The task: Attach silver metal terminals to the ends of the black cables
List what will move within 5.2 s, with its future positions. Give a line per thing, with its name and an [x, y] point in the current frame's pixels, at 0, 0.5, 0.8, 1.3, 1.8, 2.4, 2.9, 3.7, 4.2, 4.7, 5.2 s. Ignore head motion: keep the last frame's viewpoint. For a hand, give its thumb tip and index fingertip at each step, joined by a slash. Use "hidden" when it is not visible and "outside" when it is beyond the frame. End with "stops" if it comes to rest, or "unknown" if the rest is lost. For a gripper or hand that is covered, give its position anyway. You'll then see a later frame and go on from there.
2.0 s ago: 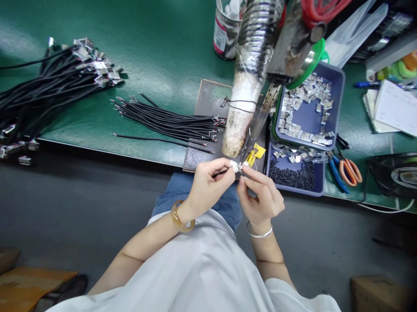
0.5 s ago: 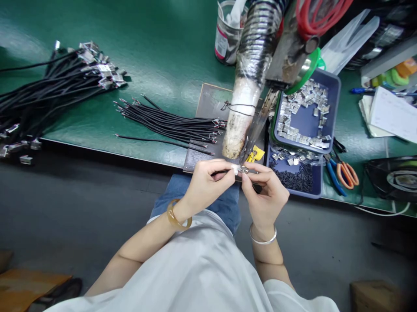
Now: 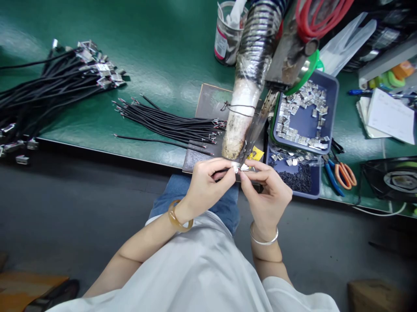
black cable: [212, 177] [212, 177] [209, 181] [212, 177] [212, 178] [212, 182] [206, 189] [207, 196] [212, 183] [205, 186] [202, 187]
silver metal terminal: [244, 168] [242, 170] [241, 173] [242, 168] [243, 168] [244, 173] [242, 185] [242, 205] [248, 179] stops
thin solder wire: hidden hidden hidden hidden hidden [253, 166] [251, 171] [274, 151] [280, 139] hidden hidden
left hand: [236, 168]/[238, 178] [234, 173]/[239, 175] [235, 175]/[236, 177] [235, 170]/[236, 174] [236, 170]/[239, 171] [235, 175]/[239, 177] [235, 188]/[234, 192] [234, 201]/[232, 207] [242, 183]/[238, 188] [238, 184]/[234, 189] [237, 186]/[235, 194]
right hand: [243, 174]/[243, 178] [245, 176]/[245, 179] [244, 177]/[246, 180] [241, 173]/[241, 175] [241, 172]/[242, 175] [246, 177]/[250, 179] [243, 186]/[243, 189] [285, 178]/[282, 180] [286, 168]/[287, 172] [250, 178]/[245, 182] [243, 180]/[243, 188]

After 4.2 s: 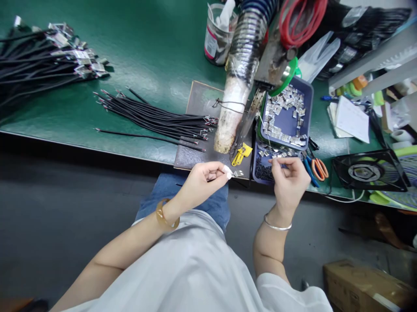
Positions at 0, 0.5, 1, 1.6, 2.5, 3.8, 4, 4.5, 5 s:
black cable: [205, 179] [197, 182] [195, 183] [200, 178] [204, 176] [199, 182] [200, 182] [200, 181] [204, 174]
silver metal terminal: hidden hidden hidden hidden hidden hidden hidden [288, 139] [267, 155]
thin solder wire: [266, 137] hidden hidden hidden hidden [264, 157] [266, 142] [272, 128] [259, 138]
left hand: [233, 176]/[229, 182] [229, 178]/[226, 183] [228, 181]/[226, 188] [227, 170]/[232, 173] [226, 168]/[230, 173] [221, 188]/[221, 186] [223, 185]/[222, 181] [226, 186]/[224, 184] [229, 174]/[226, 180]
right hand: [271, 162]/[273, 166] [240, 172]/[235, 177] [234, 174]/[234, 182] [236, 174]/[236, 176] [235, 175]/[236, 177] [261, 190]/[261, 186] [288, 162]/[288, 158] [285, 139]/[294, 141] [273, 155]/[276, 160]

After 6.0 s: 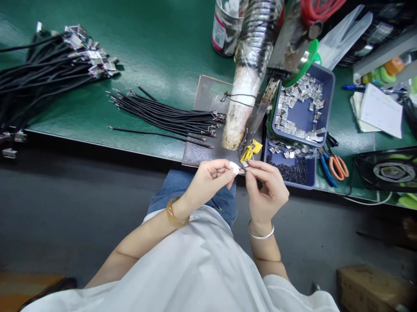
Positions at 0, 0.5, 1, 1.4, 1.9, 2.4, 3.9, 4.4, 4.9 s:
black cable: [212, 182] [210, 168] [213, 161] [214, 156] [214, 157] [216, 166] [213, 164] [201, 178] [201, 178]
silver metal terminal: [245, 165] [241, 165] [244, 160] [244, 158] [244, 158] [247, 167] [243, 165] [241, 175] [239, 171]
thin solder wire: [264, 149] [260, 156] hidden hidden hidden [258, 153] hidden [258, 161] [254, 158]
left hand: [243, 171]/[237, 180] [241, 166]/[238, 171] [239, 163]/[237, 168] [237, 158]/[237, 166] [237, 159]/[240, 164] [238, 167]/[242, 172] [234, 167]/[237, 173] [235, 180]/[234, 185] [233, 175]/[228, 182]
right hand: [250, 174]/[248, 172] [245, 173]/[247, 176] [244, 169]/[245, 170] [242, 167]/[243, 167] [241, 165]/[243, 166] [248, 170]/[251, 172] [245, 170]/[246, 173] [247, 177]/[244, 175] [246, 174]/[244, 178]

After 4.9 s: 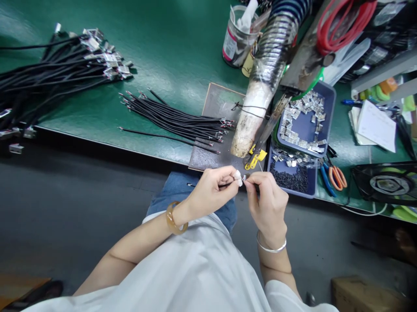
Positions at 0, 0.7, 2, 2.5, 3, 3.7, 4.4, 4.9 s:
black cable: [216, 185] [225, 174] [181, 155] [4, 40] outside hidden hidden hidden
black cable: [170, 138] [170, 138] [170, 138] [170, 138] [155, 134] [224, 183] [225, 186] [220, 179]
silver metal terminal: [246, 178] [247, 169] [213, 144] [101, 48] hidden hidden hidden hidden
silver metal terminal: hidden hidden hidden [289, 160] [296, 164] [249, 174] [246, 176] [261, 173]
thin solder wire: [261, 166] hidden [311, 164] [279, 146] hidden hidden hidden hidden
left hand: [239, 181]/[235, 188] [240, 172]/[240, 178] [196, 149]/[200, 152] [122, 59]/[117, 51] [198, 139]/[212, 136] [258, 183]/[248, 189] [259, 187]/[243, 196] [249, 178]/[245, 182]
right hand: [252, 180]/[250, 184] [248, 176]/[247, 176] [353, 213]/[369, 205] [289, 162]/[291, 167] [294, 169]/[297, 174] [252, 181]/[250, 180] [250, 186]/[249, 188] [261, 187]/[262, 183]

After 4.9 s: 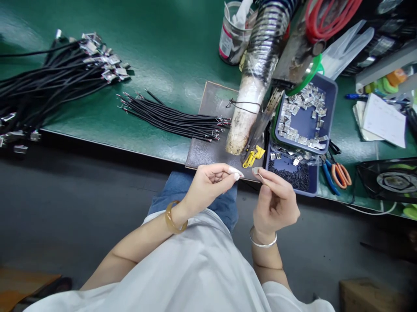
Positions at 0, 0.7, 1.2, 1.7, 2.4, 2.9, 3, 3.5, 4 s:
black cable: [215, 177] [217, 169] [216, 168] [217, 173] [217, 169] [214, 175] [213, 177] [214, 174] [214, 172]
silver metal terminal: [257, 171] [245, 165] [243, 164] [247, 168] [247, 163] [247, 171] [245, 171] [244, 168] [244, 166]
left hand: [244, 176]/[240, 180] [239, 167]/[239, 172] [238, 165]/[237, 172] [239, 169]/[243, 174] [238, 164]/[243, 167] [238, 171]/[240, 173] [240, 172]/[238, 174] [237, 168]/[240, 169] [237, 167]/[240, 168]
right hand: [257, 185]/[257, 180] [246, 178]/[246, 182] [244, 178]/[244, 183] [249, 175]/[248, 177] [246, 176]/[247, 179] [247, 179]/[246, 181] [246, 179]/[246, 181] [246, 176]/[248, 180] [246, 174]/[245, 177]

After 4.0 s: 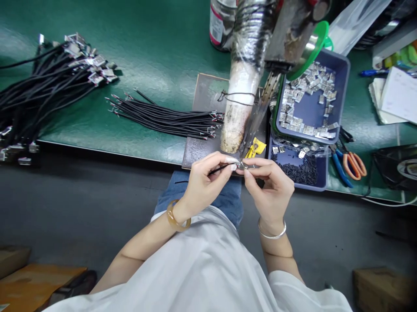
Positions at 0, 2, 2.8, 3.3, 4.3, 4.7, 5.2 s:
black cable: [209, 173] [200, 180] [213, 186] [217, 182] [204, 186] [205, 190] [206, 174]
silver metal terminal: [242, 165] [237, 174] [249, 188] [252, 188] [246, 177] [246, 185] [241, 170]
left hand: [235, 166]/[238, 167] [227, 175]/[227, 176] [242, 190]/[237, 193] [249, 188]/[241, 190] [236, 183]/[234, 189] [237, 187]/[242, 189] [231, 170]/[234, 175]

